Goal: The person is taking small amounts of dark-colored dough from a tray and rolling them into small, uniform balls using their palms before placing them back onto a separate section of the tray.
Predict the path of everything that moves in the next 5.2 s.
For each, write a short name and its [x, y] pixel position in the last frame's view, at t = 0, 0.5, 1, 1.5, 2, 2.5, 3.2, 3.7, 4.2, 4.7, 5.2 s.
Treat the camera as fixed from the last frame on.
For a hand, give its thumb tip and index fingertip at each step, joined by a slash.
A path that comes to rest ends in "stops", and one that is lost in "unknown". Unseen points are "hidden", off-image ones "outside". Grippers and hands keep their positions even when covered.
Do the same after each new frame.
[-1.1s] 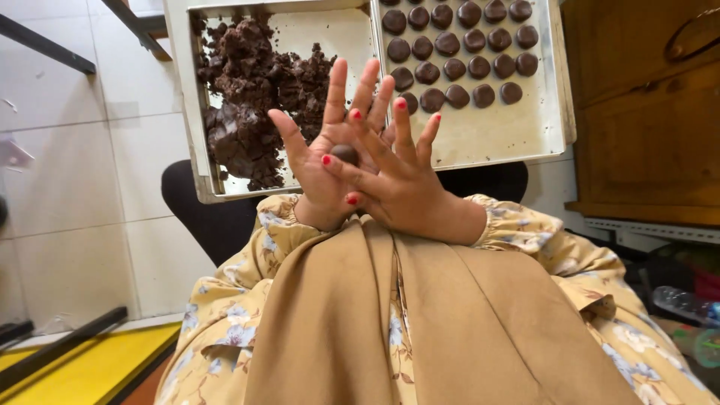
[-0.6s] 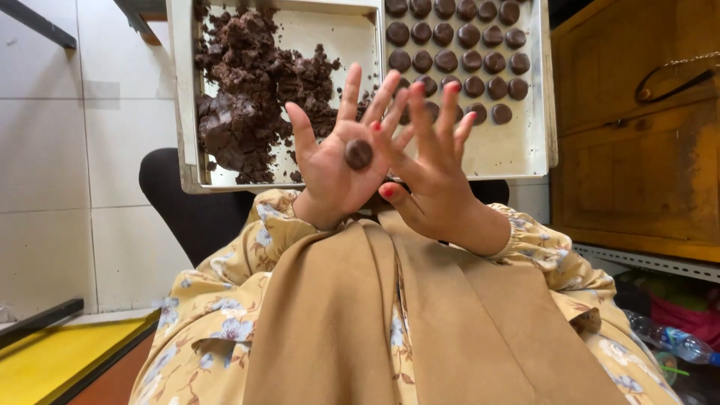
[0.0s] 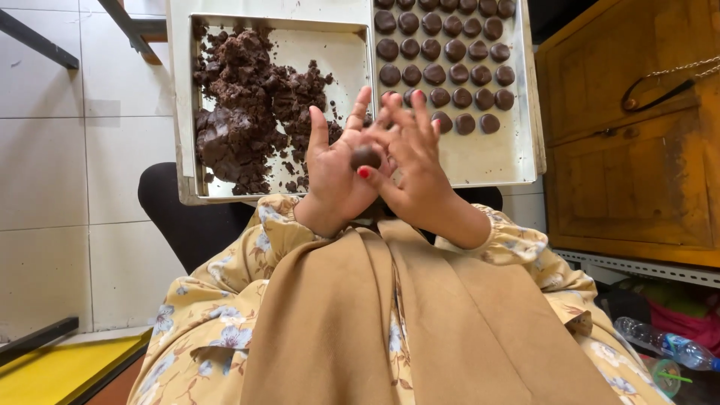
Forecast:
small dark chocolate dough ball: [366, 161] [366, 162] [351, 169] [346, 165] [291, 150] [336, 162] [340, 173] [354, 181] [344, 190] [347, 199] [341, 201]
left hand: [311, 107]/[372, 86] [304, 114]/[374, 78] [282, 122]/[347, 78] [284, 120]/[345, 85] [208, 122]/[264, 64] [262, 114]/[325, 77] [266, 127]/[338, 80] [275, 160]/[335, 91] [308, 139]/[346, 98] [290, 139]/[357, 105] [266, 155]/[328, 101]
right hand: [362, 170]/[362, 135] [367, 180]/[369, 140] [359, 179]/[360, 158] [368, 173]/[358, 168] [347, 153]/[357, 156] [340, 177]/[335, 142] [342, 212]/[328, 168] [351, 191]/[361, 171] [346, 203]/[344, 179] [362, 215]/[353, 175] [360, 236]/[356, 196]

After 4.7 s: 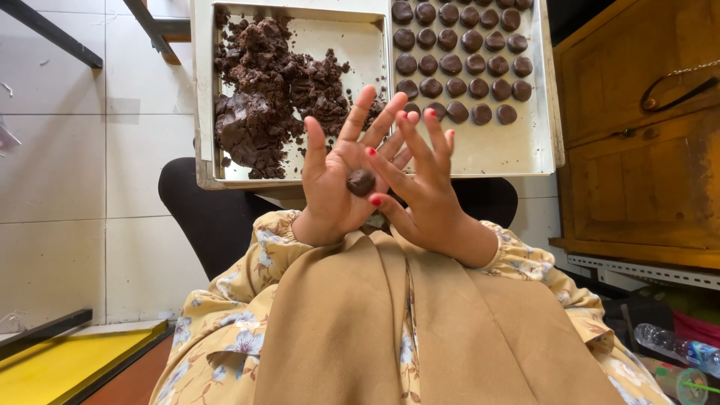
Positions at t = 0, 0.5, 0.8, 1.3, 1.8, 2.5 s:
small dark chocolate dough ball: [361, 182] [355, 185] [359, 189] [366, 186] [372, 202] [363, 191]
left hand: [307, 119]/[373, 89] [283, 135]/[345, 85] [289, 139]/[355, 89] [309, 123]/[375, 96] [337, 119]/[396, 108] [320, 122]/[388, 97]
right hand: [377, 197]/[368, 156] [374, 219]/[371, 178] [370, 214]/[358, 190] [372, 198]/[366, 166] [384, 197]/[366, 193] [372, 208]/[359, 182]

